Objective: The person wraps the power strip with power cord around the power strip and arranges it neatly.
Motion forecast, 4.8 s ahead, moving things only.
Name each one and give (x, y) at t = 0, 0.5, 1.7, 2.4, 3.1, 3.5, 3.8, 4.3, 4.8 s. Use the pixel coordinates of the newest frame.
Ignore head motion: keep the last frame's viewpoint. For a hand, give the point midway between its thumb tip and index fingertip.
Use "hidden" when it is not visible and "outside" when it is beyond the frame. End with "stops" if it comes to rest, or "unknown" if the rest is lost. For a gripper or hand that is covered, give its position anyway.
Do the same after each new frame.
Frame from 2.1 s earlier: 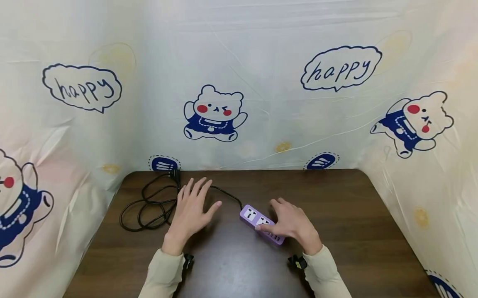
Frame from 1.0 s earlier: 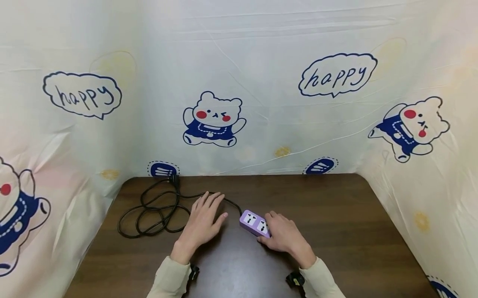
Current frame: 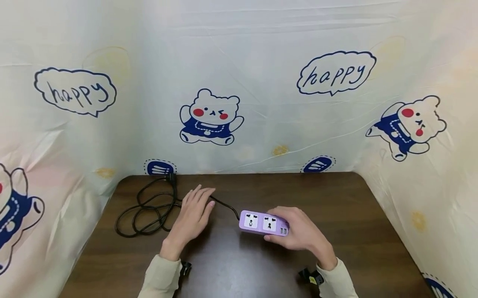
purple power strip with black cord: (264, 223) (270, 222) (252, 246) (248, 246) (248, 233) (254, 223) (257, 220) stops
left hand: (207, 197) (200, 205) (209, 203) (228, 196) (245, 213) (245, 227) (240, 238) (238, 248) (237, 249)
right hand: (258, 229) (264, 229) (248, 250) (243, 250) (244, 240) (245, 231) (249, 228) (253, 227) (255, 229)

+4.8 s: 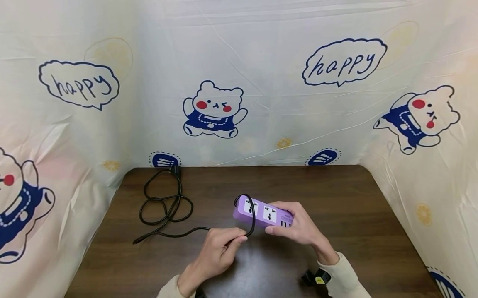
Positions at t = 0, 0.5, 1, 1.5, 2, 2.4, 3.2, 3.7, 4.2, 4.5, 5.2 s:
purple power strip with black cord: (264, 214) (262, 221) (259, 225) (262, 224) (263, 223) (261, 225) (258, 221) (256, 217) (256, 212) stops
left hand: (240, 240) (239, 242) (235, 243) (234, 233) (233, 224) (227, 221) (226, 196) (226, 194) (229, 201) (230, 204) (232, 214)
right hand: (258, 221) (258, 228) (256, 234) (259, 232) (259, 231) (257, 232) (253, 228) (251, 225) (251, 220) (251, 219) (251, 216)

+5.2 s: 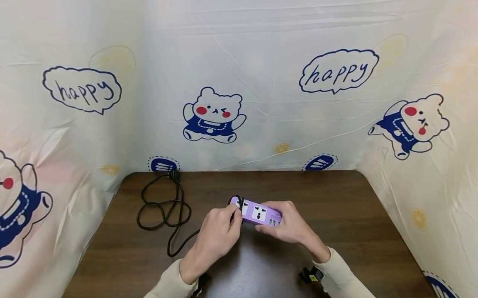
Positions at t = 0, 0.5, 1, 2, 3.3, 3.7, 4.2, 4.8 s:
purple power strip with black cord: (255, 213) (258, 210) (260, 209) (261, 209) (273, 203) (270, 206) (268, 211) (273, 211)
left hand: (231, 218) (231, 222) (234, 225) (241, 236) (229, 245) (231, 246) (234, 236) (228, 228)
right hand: (249, 220) (251, 218) (253, 216) (254, 216) (269, 210) (267, 214) (265, 219) (270, 219)

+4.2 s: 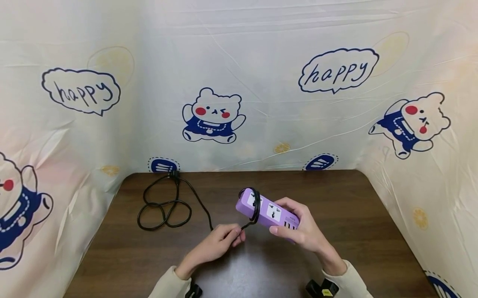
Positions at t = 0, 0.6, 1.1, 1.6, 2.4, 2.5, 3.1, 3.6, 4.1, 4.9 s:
purple power strip with black cord: (268, 212) (273, 211) (265, 221) (255, 234) (249, 238) (248, 239) (246, 234) (247, 225) (250, 221) (254, 217)
left hand: (234, 237) (228, 228) (226, 218) (223, 209) (219, 191) (220, 191) (224, 194) (225, 203) (223, 203) (225, 219)
right hand: (265, 220) (270, 219) (262, 229) (252, 241) (245, 245) (244, 246) (242, 241) (242, 232) (247, 226) (249, 222)

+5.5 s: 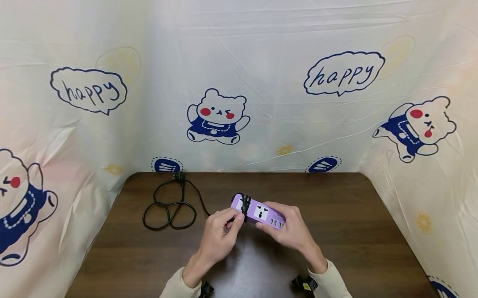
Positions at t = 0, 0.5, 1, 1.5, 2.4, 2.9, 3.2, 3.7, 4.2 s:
purple power strip with black cord: (258, 212) (262, 208) (265, 206) (277, 200) (276, 202) (263, 211) (265, 214) (268, 212) (260, 220)
left hand: (233, 222) (239, 224) (241, 226) (236, 228) (237, 234) (240, 226) (230, 221) (230, 219) (230, 214)
right hand: (252, 217) (256, 213) (260, 211) (273, 206) (272, 209) (260, 217) (262, 219) (266, 217) (256, 225)

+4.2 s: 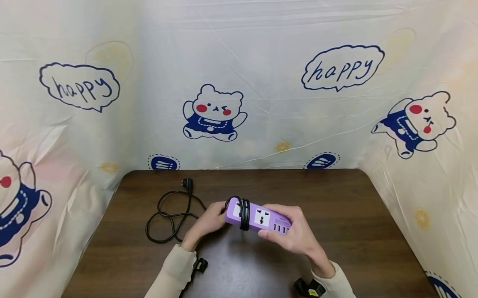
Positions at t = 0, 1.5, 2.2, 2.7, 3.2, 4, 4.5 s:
purple power strip with black cord: (258, 218) (244, 230) (248, 218) (251, 205) (255, 201) (261, 198) (263, 196)
left hand: (227, 212) (217, 195) (226, 205) (228, 206) (237, 212) (243, 214) (242, 215)
right hand: (253, 223) (238, 236) (243, 223) (245, 210) (249, 207) (256, 202) (258, 200)

